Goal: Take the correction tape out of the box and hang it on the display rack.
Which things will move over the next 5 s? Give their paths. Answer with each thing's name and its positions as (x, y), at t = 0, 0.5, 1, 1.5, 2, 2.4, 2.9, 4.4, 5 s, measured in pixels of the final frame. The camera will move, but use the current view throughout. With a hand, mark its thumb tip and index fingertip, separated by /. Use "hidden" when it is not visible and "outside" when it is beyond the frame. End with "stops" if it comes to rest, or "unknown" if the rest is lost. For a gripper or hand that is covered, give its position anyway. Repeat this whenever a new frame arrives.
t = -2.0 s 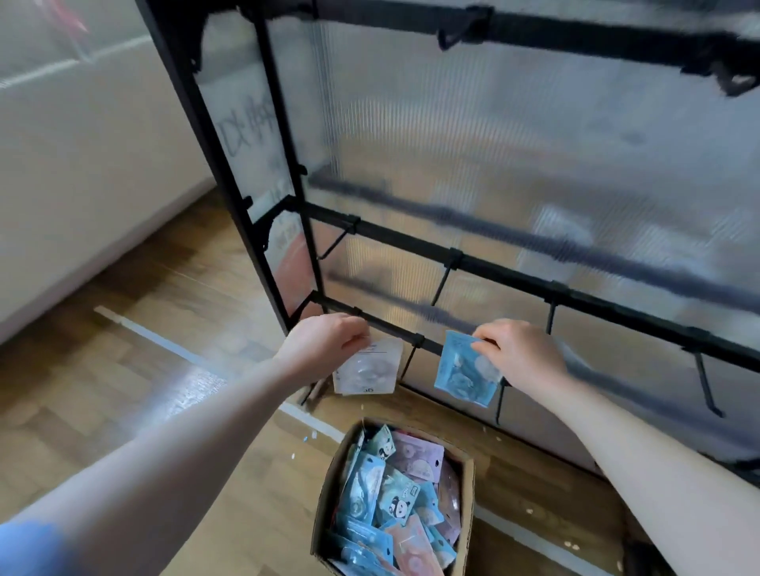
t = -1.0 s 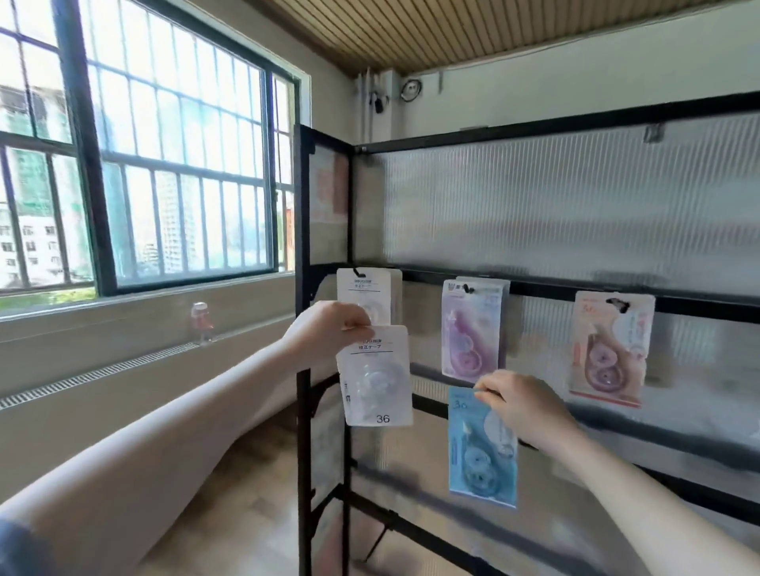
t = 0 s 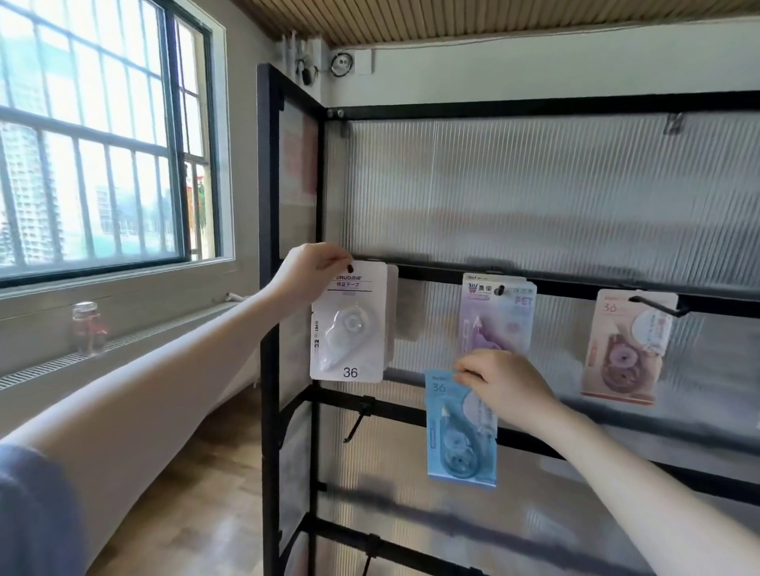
blue correction tape pack: (462, 429) (531, 459) outside outside outside outside outside outside outside
left hand: (344, 261)/(351, 264) (337, 265)/(349, 246) (428, 327)/(426, 289) (678, 409)/(670, 359) outside outside outside outside/(748, 429) (603, 540)/(579, 474)
right hand: (452, 367)/(458, 374) (515, 388)/(513, 395) (729, 450)/(728, 467) outside outside outside outside outside outside

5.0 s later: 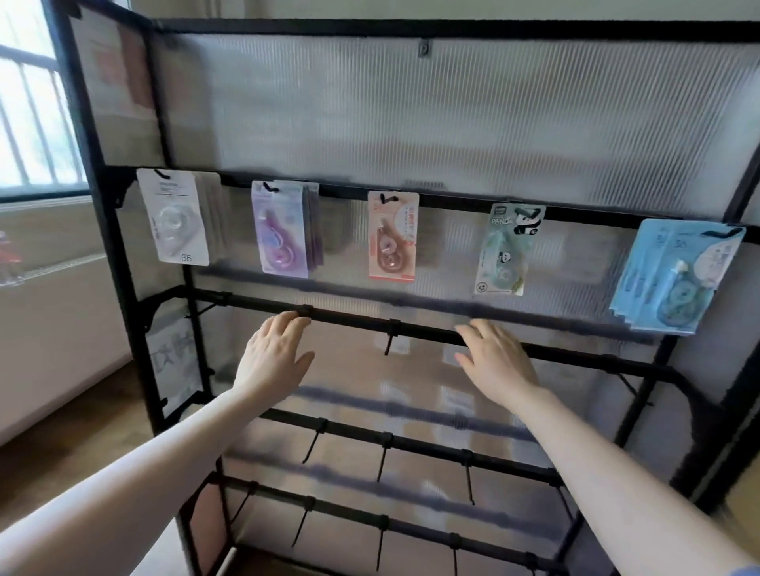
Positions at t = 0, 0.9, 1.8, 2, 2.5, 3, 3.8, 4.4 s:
blue correction tape pack: hidden outside outside outside outside outside outside (223, 488)
pink correction tape pack: hidden outside outside outside outside outside outside (308, 502)
left hand: (310, 352)/(306, 316) (236, 531)/(235, 513) outside outside outside outside outside (237, 469)/(237, 465)
right hand: (456, 346)/(456, 320) (336, 533)/(341, 510) outside outside outside outside outside (319, 472)/(320, 474)

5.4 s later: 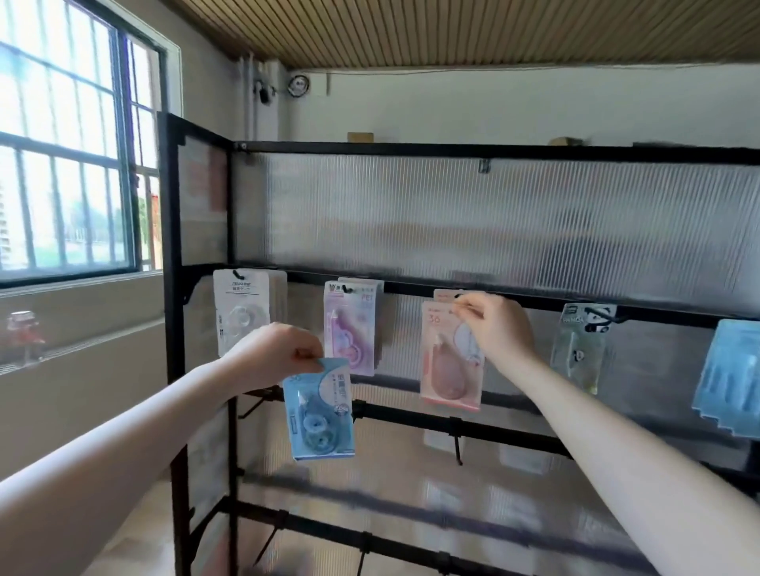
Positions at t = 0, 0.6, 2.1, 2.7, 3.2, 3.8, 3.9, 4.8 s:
blue correction tape pack: (319, 409) (333, 407) (292, 492) (228, 462) (232, 449) (236, 447) (239, 440) (256, 423)
pink correction tape pack: (452, 355) (454, 349) (464, 338) stops
left hand: (322, 365)/(317, 365) (334, 367)/(329, 367) (289, 445)/(283, 443) (236, 426)/(237, 423) (236, 414)/(242, 411) (241, 405)/(249, 405) (244, 406)/(253, 406) (241, 405)/(253, 382)
right hand: (455, 306)/(451, 301) (468, 294)/(457, 294) (407, 430)/(411, 402) (318, 428)/(327, 402) (317, 427)/(329, 403) (316, 433)/(329, 411) (316, 434)/(330, 413) (340, 457)/(363, 421)

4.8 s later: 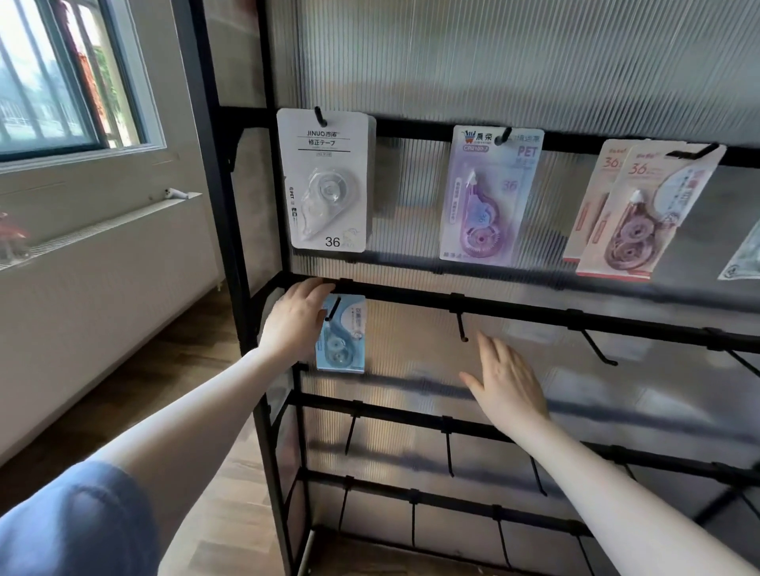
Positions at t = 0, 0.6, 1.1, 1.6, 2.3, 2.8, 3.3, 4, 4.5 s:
left hand: (321, 310)/(329, 282) (364, 506)/(349, 467) outside outside outside outside outside outside outside
right hand: (460, 365)/(480, 324) (515, 506)/(518, 467) outside outside outside outside outside outside outside

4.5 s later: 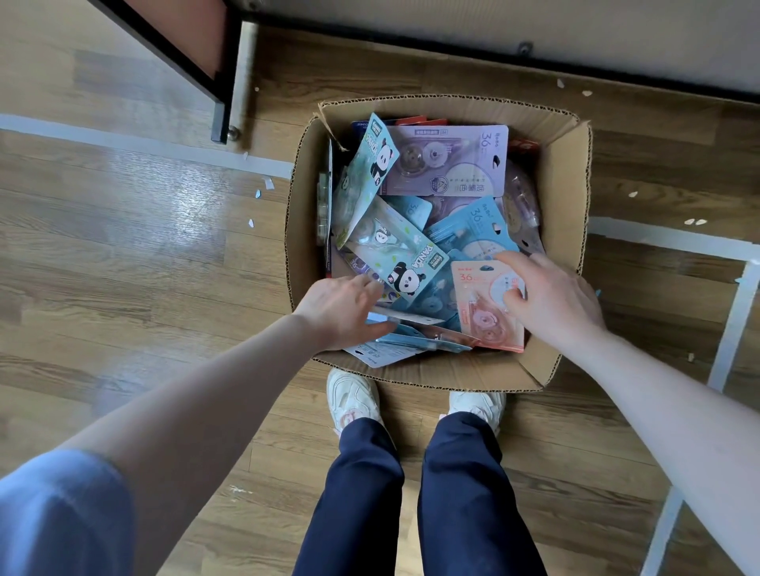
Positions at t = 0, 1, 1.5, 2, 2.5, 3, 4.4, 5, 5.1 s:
blue correction tape pack: (398, 316) (386, 255) (315, 125) hidden hidden hidden hidden hidden hidden
pink correction tape pack: (489, 305) (553, 264) hidden hidden hidden hidden hidden hidden hidden
left hand: (397, 317)/(375, 298) (375, 225)/(363, 225) outside unknown
right hand: (510, 282)/(499, 251) (557, 228)/(553, 244) outside unknown

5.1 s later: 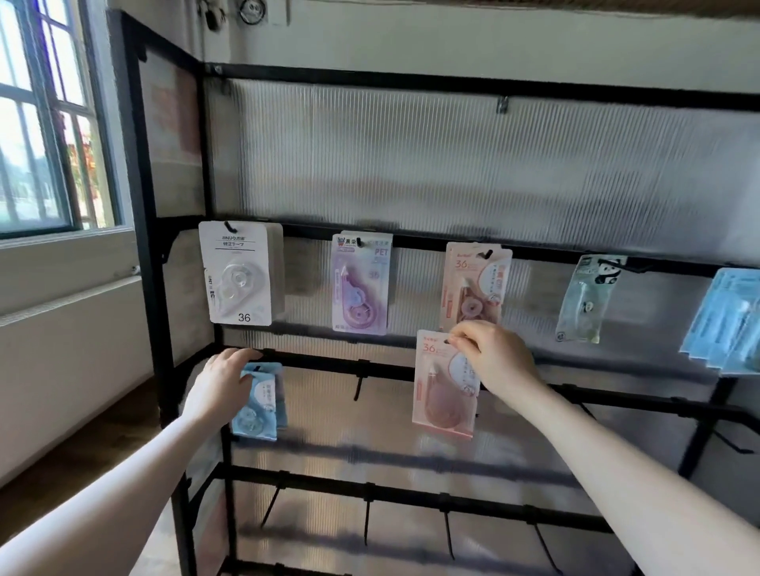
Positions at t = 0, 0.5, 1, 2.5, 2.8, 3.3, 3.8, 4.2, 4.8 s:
pink correction tape pack: (446, 384) (479, 306) (472, 297) (467, 282) (467, 282) hidden hidden hidden hidden
left hand: (242, 375)/(254, 350) (288, 377)/(297, 351) (310, 381)/(322, 351) (325, 459)/(322, 429) (324, 508)/(323, 476) outside outside outside outside
right hand: (452, 333)/(450, 336) (511, 253)/(503, 251) (505, 237)/(494, 242) (475, 405)/(484, 382) (472, 465)/(484, 434) outside outside outside outside

